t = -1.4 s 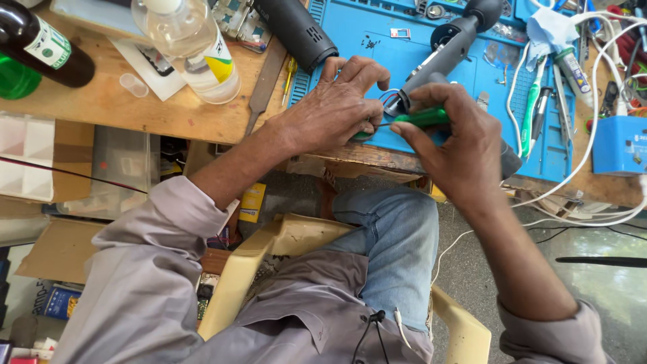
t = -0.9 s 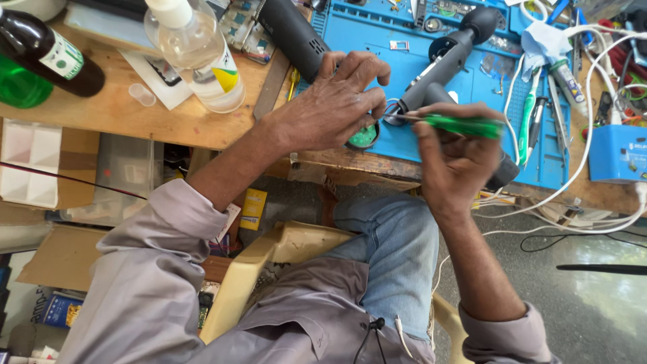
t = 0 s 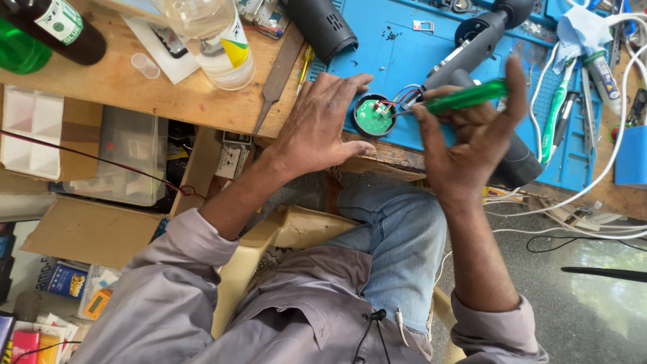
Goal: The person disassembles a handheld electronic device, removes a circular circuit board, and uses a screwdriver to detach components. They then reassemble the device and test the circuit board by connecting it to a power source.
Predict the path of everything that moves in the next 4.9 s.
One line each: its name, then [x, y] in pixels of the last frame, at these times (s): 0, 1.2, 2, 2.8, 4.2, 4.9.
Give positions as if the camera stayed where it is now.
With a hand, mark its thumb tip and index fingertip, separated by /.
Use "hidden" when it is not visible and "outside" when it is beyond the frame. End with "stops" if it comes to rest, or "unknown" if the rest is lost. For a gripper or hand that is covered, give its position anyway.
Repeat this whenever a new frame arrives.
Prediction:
green-handled screwdriver: [450, 101] [384, 82] [372, 92] [378, 100] [382, 102] [418, 139]
left hand: [374, 151]/[369, 74] [375, 146]/[365, 78] [374, 145]/[359, 83] [374, 146]/[363, 84] [362, 118]/[364, 109] [370, 99]/[373, 87]
right hand: [419, 109]/[507, 76] [373, 95]/[380, 52] [356, 94]/[363, 87] [387, 95]/[415, 85] [395, 102]/[389, 97] [414, 143]/[412, 125]

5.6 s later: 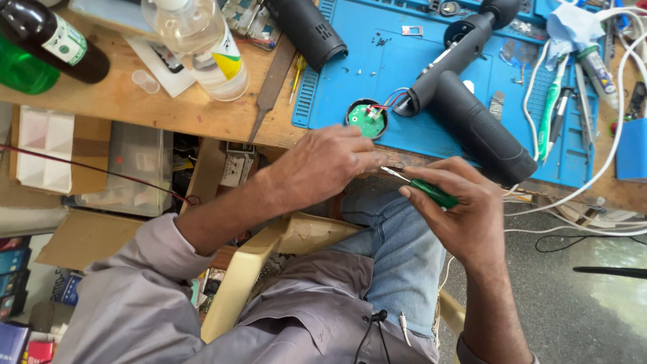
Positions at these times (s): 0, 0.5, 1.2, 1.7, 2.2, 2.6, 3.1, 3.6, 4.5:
green-handled screwdriver: [421, 186] [415, 174] [390, 82] [374, 76] [365, 76] [374, 78] [372, 88] [366, 85] [451, 85]
left hand: [366, 168]/[384, 159] [383, 187]/[376, 173] [378, 148]/[354, 86] [376, 147]/[354, 88] [375, 147]/[353, 88] [375, 145]/[353, 88] [374, 146]/[353, 87] [376, 147]/[351, 87] [368, 107]/[365, 96]
right hand: [410, 191]/[417, 170] [395, 178]/[466, 143] [375, 94]/[417, 51] [362, 85]/[385, 43] [369, 86]/[354, 38] [370, 90]/[365, 63] [374, 85]/[375, 67] [373, 93]/[353, 79] [445, 87]/[447, 74]

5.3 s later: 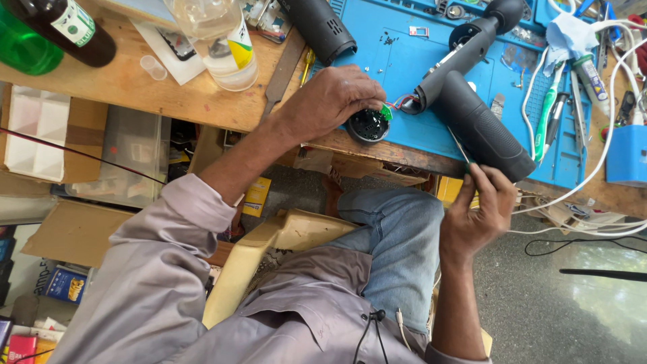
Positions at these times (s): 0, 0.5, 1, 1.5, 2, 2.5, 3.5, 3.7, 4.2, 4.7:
green-handled screwdriver: [468, 164] [486, 154] stops
round green circuit board: [383, 110] [378, 109] [383, 81] [384, 75] [387, 74] [390, 73] [419, 91] [417, 90] [407, 97] [409, 100]
left hand: [380, 109]/[381, 99] [367, 105]/[371, 96] [373, 79]/[377, 79] [373, 73]/[377, 77] [376, 71]/[380, 77] [379, 68]/[385, 72] [384, 124]/[385, 67] [368, 154]/[372, 87] [377, 97]/[380, 76] [396, 98]/[393, 96]
right hand: [466, 174]/[470, 166] [439, 169]/[456, 153] [412, 148]/[424, 130] [425, 142]/[428, 133] [407, 126]/[413, 106] [404, 107]/[402, 82] [412, 111]/[442, 72] [411, 113]/[441, 73] [402, 120]/[431, 81] [406, 110]/[424, 81]

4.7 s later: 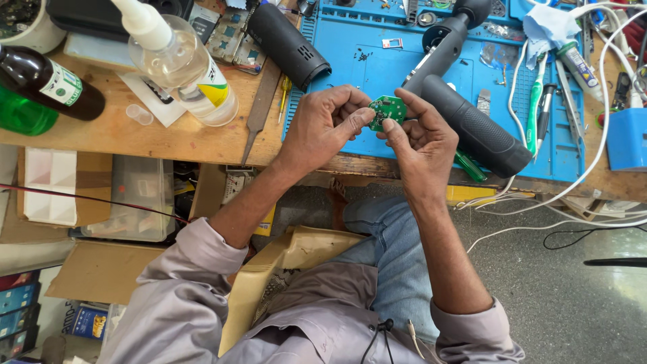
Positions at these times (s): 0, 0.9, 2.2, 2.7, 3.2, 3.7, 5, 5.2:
round green circuit board: [386, 113] [381, 122] [372, 114] [400, 188] [388, 298] [385, 302] [374, 303] [375, 308]
black massage gun: [433, 81] [433, 81] [428, 84] [492, 151] [440, 312] [434, 309] [425, 315] [427, 330]
left hand: [372, 113]/[371, 112] [371, 129]/[369, 118] [364, 118]/[360, 106] [384, 194]/[389, 182] [379, 299]/[384, 298] [378, 306]/[381, 300] [367, 306]/[368, 306] [369, 309]/[369, 312]
right hand: [385, 123]/[399, 93] [381, 134]/[392, 102] [436, 139]/[466, 88] [486, 227]/[539, 182] [435, 358]/[464, 334] [427, 349]/[454, 317] [416, 338]/[445, 317] [407, 349]/[418, 339]

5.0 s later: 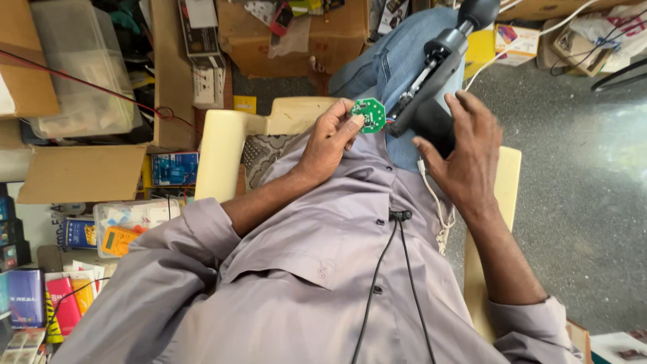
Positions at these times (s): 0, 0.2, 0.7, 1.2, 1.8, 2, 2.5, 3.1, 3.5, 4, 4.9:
round green circuit board: [368, 115] [370, 117] [378, 127] [373, 142] [375, 145] [376, 145] [376, 146] [374, 146] [373, 145] [372, 144] [378, 136]
left hand: [361, 119]/[362, 122] [363, 119]/[364, 126] [369, 137]/[374, 129] [372, 153]/[375, 147] [375, 152]/[376, 149] [375, 154]/[379, 150] [371, 155]/[375, 151] [371, 155]/[375, 150] [369, 154]/[374, 150] [368, 151]/[373, 147] [360, 140]/[369, 139]
right hand: [417, 143]/[447, 99] [407, 144]/[419, 121] [394, 136]/[392, 114] [396, 143]/[386, 123] [395, 148]/[389, 128] [392, 151]/[388, 130] [393, 151]/[388, 131] [392, 153]/[387, 132] [391, 152]/[386, 131] [385, 156]/[384, 131] [395, 150]/[393, 123]

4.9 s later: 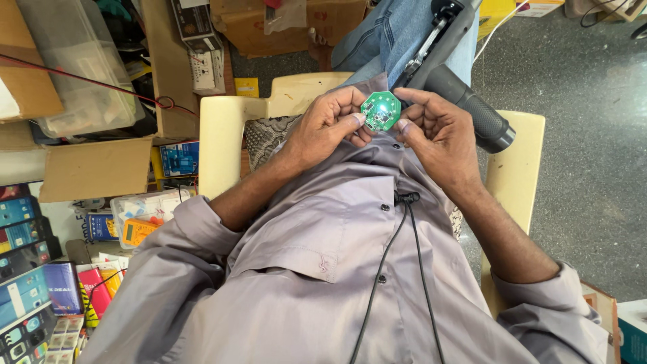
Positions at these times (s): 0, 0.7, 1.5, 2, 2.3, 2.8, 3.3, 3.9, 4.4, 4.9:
round green circuit board: [381, 110] [379, 110] [376, 111] [374, 97] [375, 94] [374, 94] [370, 99] [401, 96] [639, 112] [639, 23]
black massage gun: [438, 70] [438, 70] [438, 70] [431, 69] [436, 71] [428, 68] [430, 70] [515, 62] [526, 121] [516, 90]
left hand: [362, 116]/[372, 114] [371, 119]/[372, 110] [371, 118]/[369, 112] [364, 104]/[369, 99] [362, 100]/[369, 95] [359, 100]/[368, 95] [361, 104]/[364, 98] [385, 108]/[392, 99] [392, 117]/[401, 110] [388, 80]/[394, 69]
right hand: [400, 124]/[398, 94] [390, 127]/[394, 90] [393, 125]/[397, 88] [425, 116]/[456, 62] [427, 117]/[455, 70] [420, 117]/[447, 68] [418, 116]/[446, 63] [464, 116]/[519, 81] [514, 155]/[494, 151] [506, 113]/[483, 121]

